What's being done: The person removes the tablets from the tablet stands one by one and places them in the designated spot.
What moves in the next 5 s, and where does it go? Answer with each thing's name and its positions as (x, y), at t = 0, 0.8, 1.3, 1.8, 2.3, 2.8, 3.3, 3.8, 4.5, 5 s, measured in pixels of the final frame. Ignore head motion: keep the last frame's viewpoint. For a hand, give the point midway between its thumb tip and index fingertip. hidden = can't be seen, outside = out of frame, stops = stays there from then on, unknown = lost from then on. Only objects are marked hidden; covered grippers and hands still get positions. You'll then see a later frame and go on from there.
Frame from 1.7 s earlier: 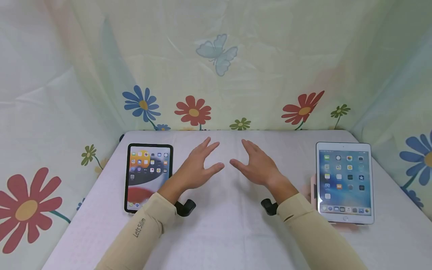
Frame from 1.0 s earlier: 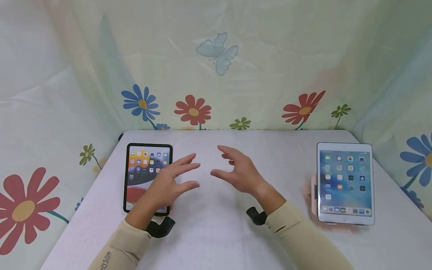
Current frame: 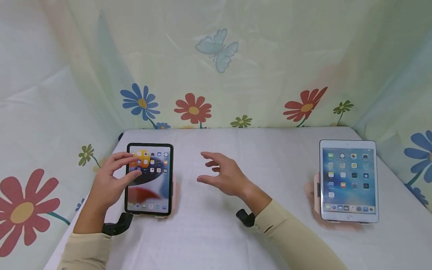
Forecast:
black tablet: (149, 178) (149, 178) (149, 178) (149, 179) (149, 178) (149, 178) (150, 176) (156, 171) (167, 170) (177, 168)
left hand: (148, 164) (141, 161) (143, 160) (144, 160) (145, 159) (146, 159) (145, 157) (149, 153) (159, 152) (169, 150)
right hand: (209, 166) (195, 170) (187, 166) (181, 165) (176, 162) (175, 160) (177, 158) (183, 151) (195, 148) (205, 146)

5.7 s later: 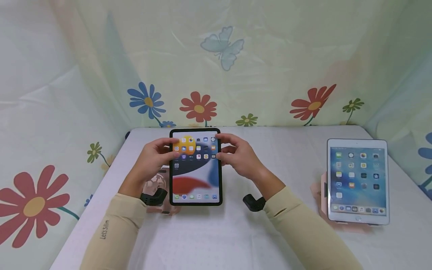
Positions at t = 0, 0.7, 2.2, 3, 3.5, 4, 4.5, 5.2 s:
black tablet: (196, 167) (208, 170) (226, 180) (223, 181) stops
left hand: (188, 147) (201, 149) (221, 157) (218, 157) stops
right hand: (225, 145) (237, 148) (257, 159) (253, 160) (250, 161) stops

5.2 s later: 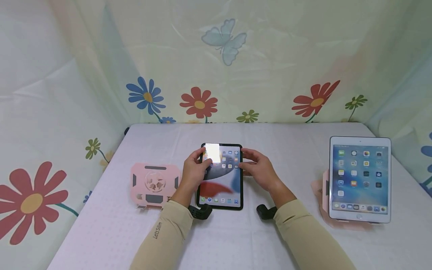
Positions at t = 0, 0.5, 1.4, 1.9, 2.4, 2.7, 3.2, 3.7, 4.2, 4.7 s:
left hand: (218, 153) (218, 153) (218, 156) (218, 155) (217, 155) (216, 156) (216, 156) (217, 155) (237, 149) (266, 153)
right hand: (249, 156) (249, 157) (244, 162) (243, 163) (243, 164) (243, 164) (242, 164) (243, 164) (254, 157) (295, 153)

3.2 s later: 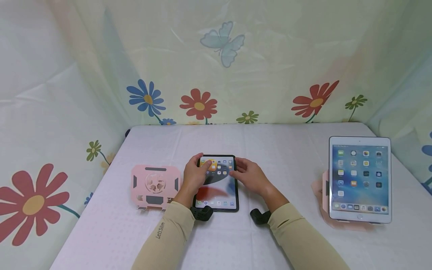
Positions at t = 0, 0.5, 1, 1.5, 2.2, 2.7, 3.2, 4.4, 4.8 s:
left hand: (216, 157) (217, 156) (236, 150) (265, 154) (307, 161) (318, 159) (327, 159) (346, 163) (347, 163)
right hand: (242, 165) (243, 165) (254, 157) (294, 153) (370, 161) (409, 159) (405, 157) (390, 155) (389, 156)

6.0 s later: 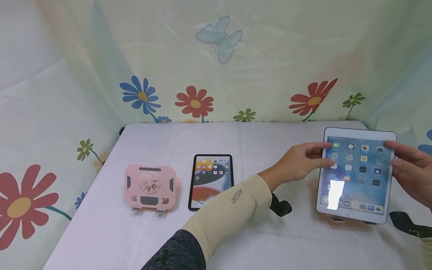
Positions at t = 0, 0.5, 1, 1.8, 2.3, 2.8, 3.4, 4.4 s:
white tablet: (356, 175) (343, 171) (317, 166) (286, 164) (273, 165) (266, 168) (261, 172) (258, 178)
left hand: (342, 155) (327, 146) (304, 142) (276, 141) (263, 143) (256, 147) (251, 153) (250, 160)
right hand: (391, 150) (381, 145) (355, 144) (321, 142) (306, 142) (297, 146) (288, 150) (284, 157)

